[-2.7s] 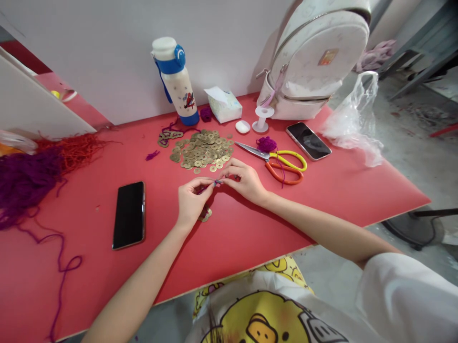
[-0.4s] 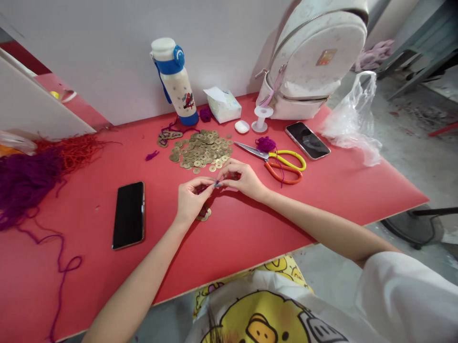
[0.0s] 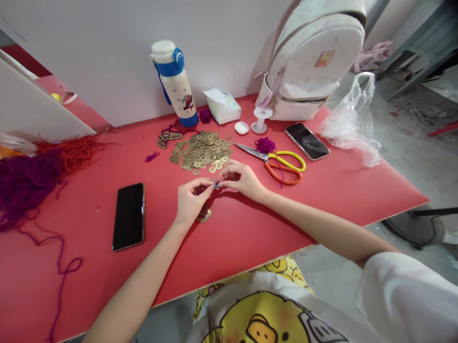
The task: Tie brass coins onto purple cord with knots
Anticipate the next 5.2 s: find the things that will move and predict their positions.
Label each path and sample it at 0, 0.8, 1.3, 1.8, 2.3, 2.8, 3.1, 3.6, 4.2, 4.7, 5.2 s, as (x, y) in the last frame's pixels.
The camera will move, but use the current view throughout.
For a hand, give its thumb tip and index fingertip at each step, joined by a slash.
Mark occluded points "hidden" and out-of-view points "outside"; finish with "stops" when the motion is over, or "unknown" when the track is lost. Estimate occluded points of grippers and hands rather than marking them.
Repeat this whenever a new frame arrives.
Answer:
brass coins knotted on purple cord: (207, 211) (206, 210) (206, 210) (206, 210) (207, 211) (207, 211) (207, 211) (207, 210) (208, 209) (214, 194) (209, 210)
left hand: (215, 185)/(215, 186) (214, 183)/(213, 183) (213, 183)/(213, 183) (213, 183)/(213, 184) (214, 183)/(214, 184) (219, 184)/(215, 183) (218, 186)/(213, 185) (217, 186)/(212, 183) (216, 187)/(214, 182) (226, 193)/(224, 186) (217, 185)/(218, 188)
right hand: (216, 185)/(218, 182) (218, 177)/(220, 179) (216, 185)/(221, 189) (218, 187)/(219, 185) (222, 180)/(218, 181) (220, 179)/(220, 181) (219, 180)/(219, 183) (221, 176)/(222, 179) (225, 172)/(224, 175) (224, 172)/(224, 174) (218, 180)/(219, 180)

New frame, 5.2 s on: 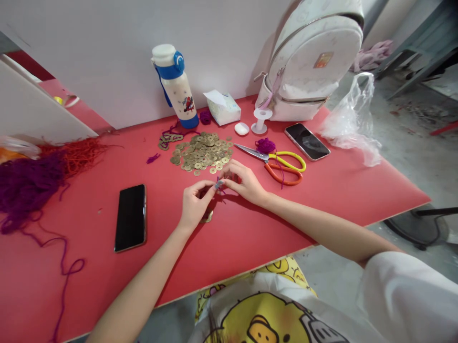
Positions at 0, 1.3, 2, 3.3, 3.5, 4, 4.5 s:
left hand: (218, 186)/(219, 189) (212, 180)/(209, 188) (218, 185)/(216, 186) (220, 187)/(217, 194) (222, 186)/(214, 197) (222, 185)/(218, 196) (224, 187)/(223, 191)
right hand: (218, 181)/(220, 181) (222, 195)/(223, 201) (223, 184)/(229, 191) (218, 181)/(223, 189) (218, 183)/(223, 191) (219, 181)/(223, 192) (255, 147)/(249, 136)

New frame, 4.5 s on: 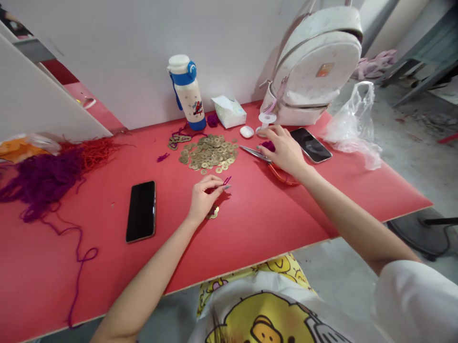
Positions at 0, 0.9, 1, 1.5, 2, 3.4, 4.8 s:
brass coins knotted on purple cord: (215, 209) (220, 193) (223, 197) (223, 197) (220, 197) (219, 198) (180, 136)
scissors with yellow and orange handles: (274, 163) (272, 160) (273, 161) (270, 173) (286, 213) (281, 220) (303, 183)
small ball of purple cord: (268, 147) (260, 135) stops
left hand: (229, 185)/(228, 189) (232, 189)/(233, 187) (237, 195)/(237, 185) (232, 194)/(232, 194) (231, 192)/(228, 195) (231, 192)/(229, 194) (166, 114)/(166, 114)
right hand: (259, 149)/(254, 139) (272, 160)/(269, 158) (283, 163)/(284, 158) (281, 186)/(287, 183) (297, 226)/(287, 241) (284, 225)/(296, 246) (300, 190)/(290, 201)

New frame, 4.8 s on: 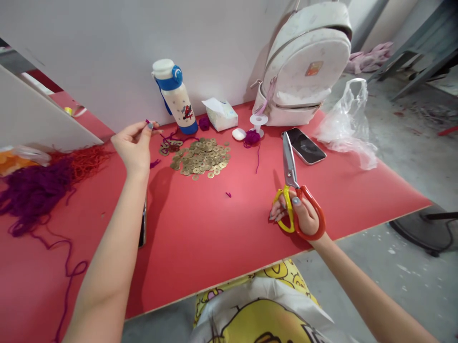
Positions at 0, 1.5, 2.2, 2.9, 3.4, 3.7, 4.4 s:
scissors with yellow and orange handles: (294, 190) (292, 192) (293, 193) (302, 182) (293, 166) (268, 178) (263, 179)
small ball of purple cord: (252, 138) (252, 138) (254, 135) (224, 176) (202, 200) (205, 201) (228, 220)
tiny purple cord offcut: (228, 194) (157, 156) hidden hidden hidden hidden hidden
left hand: (152, 122)/(152, 122) (158, 157)/(160, 154) (253, 144)/(259, 133) (217, 181)/(215, 173) (196, 206)/(193, 199) (204, 206)/(205, 192) (230, 223)/(217, 214)
right hand: (292, 196)/(283, 207) (288, 197)/(283, 207) (283, 202)/(280, 209) (286, 191)/(286, 196) (279, 178)/(284, 180) (272, 187)/(278, 183) (243, 226)/(239, 195)

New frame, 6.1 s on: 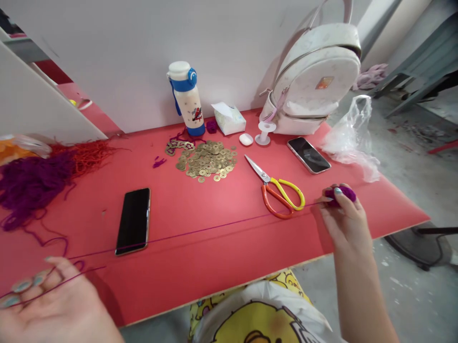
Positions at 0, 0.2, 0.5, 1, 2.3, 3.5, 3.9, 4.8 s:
small ball of purple cord: (345, 195) (337, 196) (286, 226) (240, 254) (307, 208) (314, 205) (318, 207) (252, 265)
right hand: (333, 191)/(342, 187) (339, 189)/(345, 186) (278, 212)/(273, 207) (221, 257)/(222, 250) (302, 190)/(304, 195) (299, 200)/(306, 192) (299, 206)/(303, 207) (238, 274)/(224, 288)

